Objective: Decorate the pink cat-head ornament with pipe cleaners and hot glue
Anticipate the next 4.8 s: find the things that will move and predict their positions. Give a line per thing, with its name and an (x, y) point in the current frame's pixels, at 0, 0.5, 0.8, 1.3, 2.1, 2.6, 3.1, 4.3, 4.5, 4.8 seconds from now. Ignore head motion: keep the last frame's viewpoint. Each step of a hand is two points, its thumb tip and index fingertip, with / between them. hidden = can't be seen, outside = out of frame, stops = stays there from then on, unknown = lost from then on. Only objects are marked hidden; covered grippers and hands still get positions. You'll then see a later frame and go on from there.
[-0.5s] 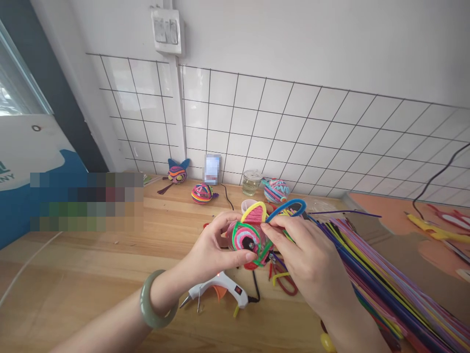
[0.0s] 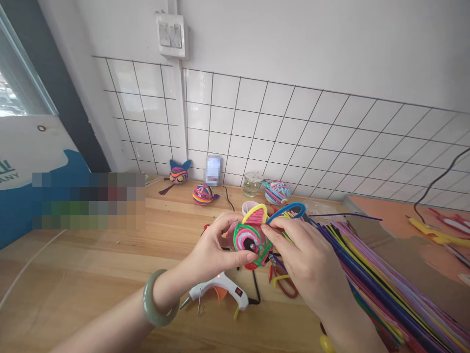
left hand: (256, 260)/(251, 225) (256, 258)/(250, 224) (256, 259)/(250, 224) (256, 258)/(251, 223) (255, 259)/(252, 224) (245, 229)/(248, 227) (241, 227)/(242, 227) (240, 232)/(243, 234) stops
right hand: (275, 236)/(264, 230) (272, 236)/(261, 229) (272, 236)/(262, 228) (273, 236)/(261, 230) (272, 236)/(263, 227) (271, 236)/(259, 229) (269, 236)/(258, 229) (261, 228)/(261, 216) (262, 229)/(260, 209) (262, 229)/(259, 215)

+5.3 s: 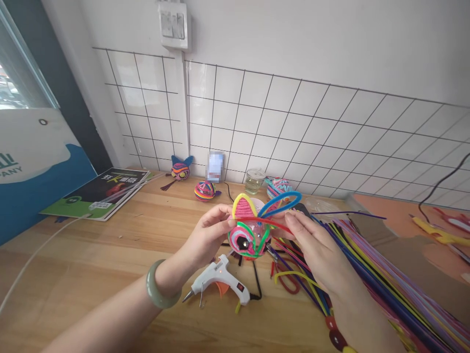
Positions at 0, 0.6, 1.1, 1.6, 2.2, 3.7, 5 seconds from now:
right hand: (286, 216)/(270, 213) (274, 225)/(267, 231) (272, 225)/(267, 231) (270, 226)/(265, 232) (270, 226)/(265, 233) (267, 227)/(263, 232) (266, 226)/(263, 232)

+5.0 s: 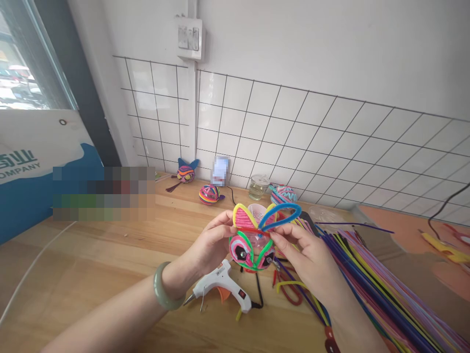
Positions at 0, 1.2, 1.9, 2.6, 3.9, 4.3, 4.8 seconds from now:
pink cat-head ornament with pipe cleaners: (253, 244) (252, 245) (251, 246) (250, 242) (250, 238) stops
left hand: (238, 231)/(241, 221) (239, 232)/(241, 223) (237, 233)/(237, 224) (239, 230)/(240, 224) (238, 227)/(239, 214) (239, 225)/(238, 213) (236, 219)/(240, 214)
right hand: (271, 232)/(268, 238) (271, 233)/(266, 235) (271, 234)/(262, 226) (274, 236)/(272, 239) (273, 245)/(259, 231) (253, 255)/(260, 229) (254, 253)/(261, 228)

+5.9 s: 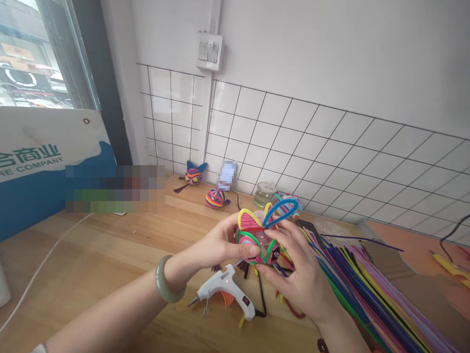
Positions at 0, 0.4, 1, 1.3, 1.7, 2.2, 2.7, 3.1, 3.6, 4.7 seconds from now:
pink cat-head ornament with pipe cleaners: (258, 242) (259, 243) (260, 241) (258, 243) (251, 245) (249, 248) (251, 246) (249, 242) (257, 251) (255, 251)
left hand: (262, 252)/(266, 226) (261, 250)/(264, 229) (261, 249)/(264, 229) (258, 239)/(260, 228) (256, 234)/(254, 228) (253, 237)/(250, 229) (250, 235)/(249, 230) (248, 228)/(248, 224) (258, 238)/(254, 233) (258, 235)/(262, 232)
right hand: (261, 261)/(267, 234) (262, 260)/(265, 235) (261, 259)/(264, 233) (258, 261)/(262, 233) (252, 263)/(257, 235) unknown

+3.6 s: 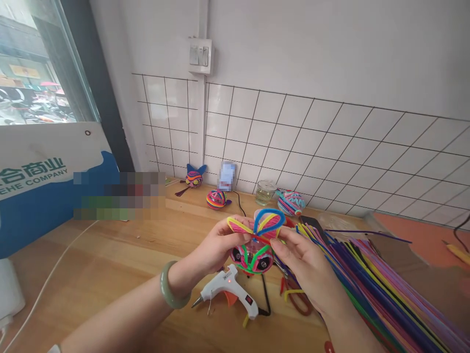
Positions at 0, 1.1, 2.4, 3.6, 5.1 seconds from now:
left hand: (254, 237)/(251, 232) (255, 234)/(260, 231) (253, 234)/(250, 237) (252, 232)/(256, 226) (251, 234)/(255, 223)

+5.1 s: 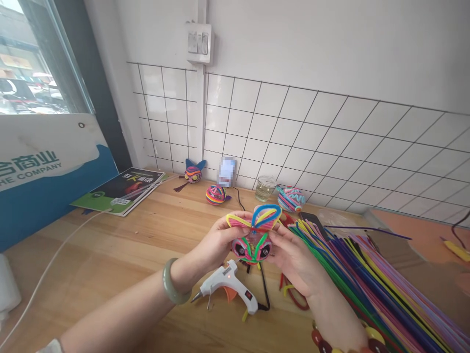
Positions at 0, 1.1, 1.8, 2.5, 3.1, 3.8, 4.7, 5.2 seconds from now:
pink cat-head ornament with pipe cleaners: (253, 241) (253, 243) (251, 239) (249, 226) (235, 214) (229, 204) (238, 216) (239, 216)
white hot glue gun: (229, 278) (229, 278) (229, 278) (229, 278) (227, 278) (288, 222) (283, 223) (283, 222)
left hand: (252, 230)/(255, 219) (254, 232)/(260, 215) (249, 231)/(256, 214) (248, 224)/(246, 205) (224, 209)/(232, 191) (221, 198)/(228, 194) (234, 207)/(235, 194) (236, 209)/(240, 200)
right hand: (267, 230)/(259, 223) (265, 230)/(257, 222) (265, 228)/(260, 219) (269, 251)/(262, 245) (230, 295)/(231, 298) (285, 232)/(278, 229) (281, 233)/(280, 235) (280, 234)/(281, 235)

